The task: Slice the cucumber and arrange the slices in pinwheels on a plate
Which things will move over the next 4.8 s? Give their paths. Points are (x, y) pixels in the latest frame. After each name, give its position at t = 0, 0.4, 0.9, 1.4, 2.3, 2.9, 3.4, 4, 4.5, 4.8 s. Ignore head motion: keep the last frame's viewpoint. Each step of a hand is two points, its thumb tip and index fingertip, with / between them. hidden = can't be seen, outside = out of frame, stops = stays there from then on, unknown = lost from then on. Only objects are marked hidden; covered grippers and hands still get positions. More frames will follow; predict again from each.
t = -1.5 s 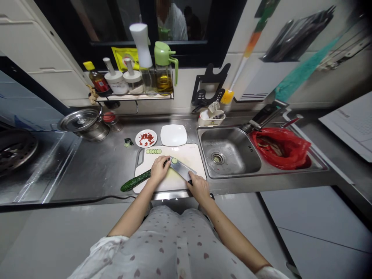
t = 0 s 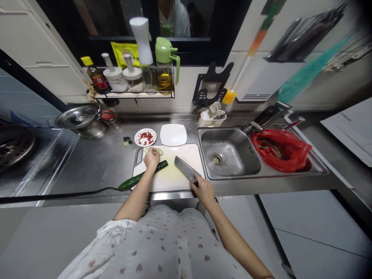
kitchen knife with black handle: (188, 172) (188, 171) (186, 169) (186, 166) (176, 171) stops
left hand: (157, 153)/(157, 151) (157, 152)/(158, 149) (158, 152)/(159, 150) (161, 159)/(160, 158) (165, 163)/(166, 162) stops
right hand: (192, 182)/(194, 175) (193, 182)/(195, 175) (190, 179)/(191, 173) (191, 175)/(191, 175) (182, 177)/(182, 178) (182, 179)/(182, 180) stops

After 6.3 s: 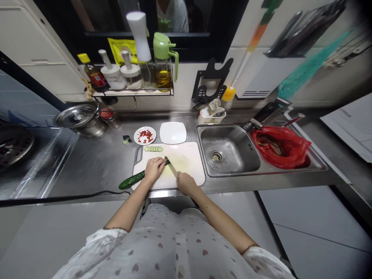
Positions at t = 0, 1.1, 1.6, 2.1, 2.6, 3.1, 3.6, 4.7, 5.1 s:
kitchen knife with black handle: (174, 170) (173, 171) (175, 172) (171, 168) (176, 174) (182, 172) (183, 169) (186, 167) (186, 167)
thin cucumber slice: hidden hidden hidden hidden hidden (172, 160) (170, 158) (162, 150) (163, 149)
left hand: (165, 162)/(167, 161) (165, 162)/(166, 161) (165, 162)/(166, 161) (164, 162)/(166, 161) (164, 162)/(166, 161) (164, 160)/(164, 159) (167, 158)/(167, 154) (159, 150)/(160, 148) (160, 150)/(161, 149)
right hand: (179, 178)/(178, 177) (178, 178)/(176, 177) (179, 179)/(178, 179) (176, 174)/(174, 173) (181, 180)/(180, 180) (185, 177)/(184, 174) (186, 178)/(187, 167) (193, 176)/(193, 169) (192, 176)/(193, 168)

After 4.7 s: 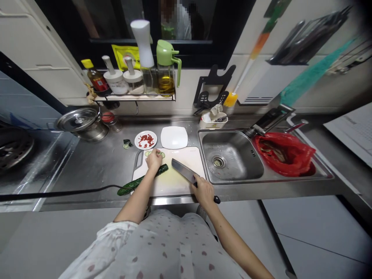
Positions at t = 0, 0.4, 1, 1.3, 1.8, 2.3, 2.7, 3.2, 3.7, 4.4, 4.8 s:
kitchen knife with black handle: (187, 174) (187, 173) (186, 171) (183, 171) (176, 173) stops
left hand: (160, 156)/(160, 153) (160, 155)/(161, 154) (161, 155)/(161, 154) (162, 161)/(161, 161) (164, 167)/(166, 166) stops
right hand: (194, 184)/(194, 176) (193, 183)/(194, 175) (191, 179)/(191, 175) (188, 178)/(187, 180) (182, 181)/(181, 182) (182, 183)/(181, 183) stops

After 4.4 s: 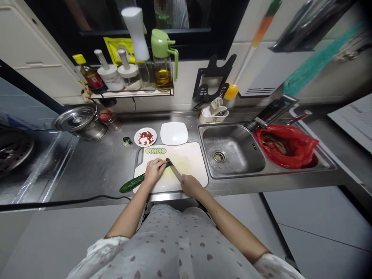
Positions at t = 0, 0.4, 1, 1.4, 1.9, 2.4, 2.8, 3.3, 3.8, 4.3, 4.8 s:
kitchen knife with black handle: (177, 174) (176, 172) (176, 173) (176, 173) (175, 173) (174, 171) (177, 176) (184, 174) (186, 174) (189, 172) (191, 166)
thin cucumber slice: hidden hidden hidden hidden hidden hidden hidden (175, 164) (173, 161) (174, 160) (166, 155)
left hand: (165, 164)/(167, 162) (165, 164)/(167, 162) (165, 164)/(167, 162) (165, 164)/(167, 162) (165, 164)/(167, 162) (165, 164)/(167, 162) (165, 164)/(167, 162) (165, 164)/(167, 161) (168, 161)/(168, 156) (171, 159)/(171, 159) (164, 155)/(162, 153)
right hand: (184, 181)/(182, 182) (182, 180)/(180, 180) (182, 180)/(180, 180) (182, 181)/(180, 181) (180, 180)/(178, 179) (180, 180)/(177, 179) (184, 184)/(181, 183) (190, 184)/(189, 182) (190, 183)/(190, 172) (193, 181)/(194, 172) (195, 176)/(196, 171)

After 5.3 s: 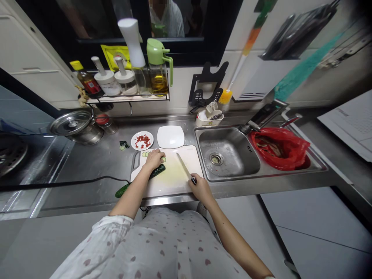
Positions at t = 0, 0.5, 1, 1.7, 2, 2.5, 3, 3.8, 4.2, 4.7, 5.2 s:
long green cucumber: (139, 181) (139, 181) (139, 181) (139, 181) (141, 179) (140, 178) (121, 171) (123, 173) stops
thin cucumber slice: (163, 159) (163, 153) (163, 153) (163, 154) (163, 154) (163, 154) (163, 154) (163, 154) (163, 154) (163, 154) (160, 166)
left hand: (162, 159)/(165, 157) (161, 154)/(159, 152) (160, 154)/(160, 151) (157, 160)/(156, 158) (153, 181)/(151, 170) (148, 178)/(147, 172) (128, 165)/(123, 164) (133, 162)/(127, 159) (161, 155)/(161, 152) (161, 155)/(162, 154) (157, 166)/(158, 164)

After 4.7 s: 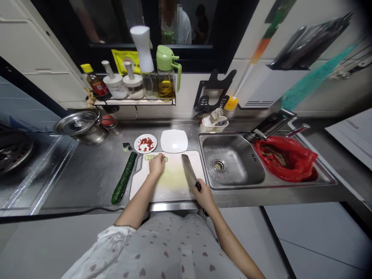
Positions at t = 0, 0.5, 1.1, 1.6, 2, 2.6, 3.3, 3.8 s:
kitchen knife with black handle: (190, 173) (183, 176) (176, 183) (176, 183) (175, 184) (173, 183) (172, 181) (174, 179)
thin cucumber slice: (166, 159) (162, 170) stops
left hand: (163, 159)/(164, 158) (159, 170)/(160, 168) (157, 169)/(156, 167) stops
right hand: (195, 186)/(193, 184) (190, 188)/(189, 188) (184, 192)/(184, 193) (184, 193)/(183, 193) (184, 196)/(181, 193) (183, 193)/(179, 189) (183, 191)/(178, 188) (185, 184)/(180, 183)

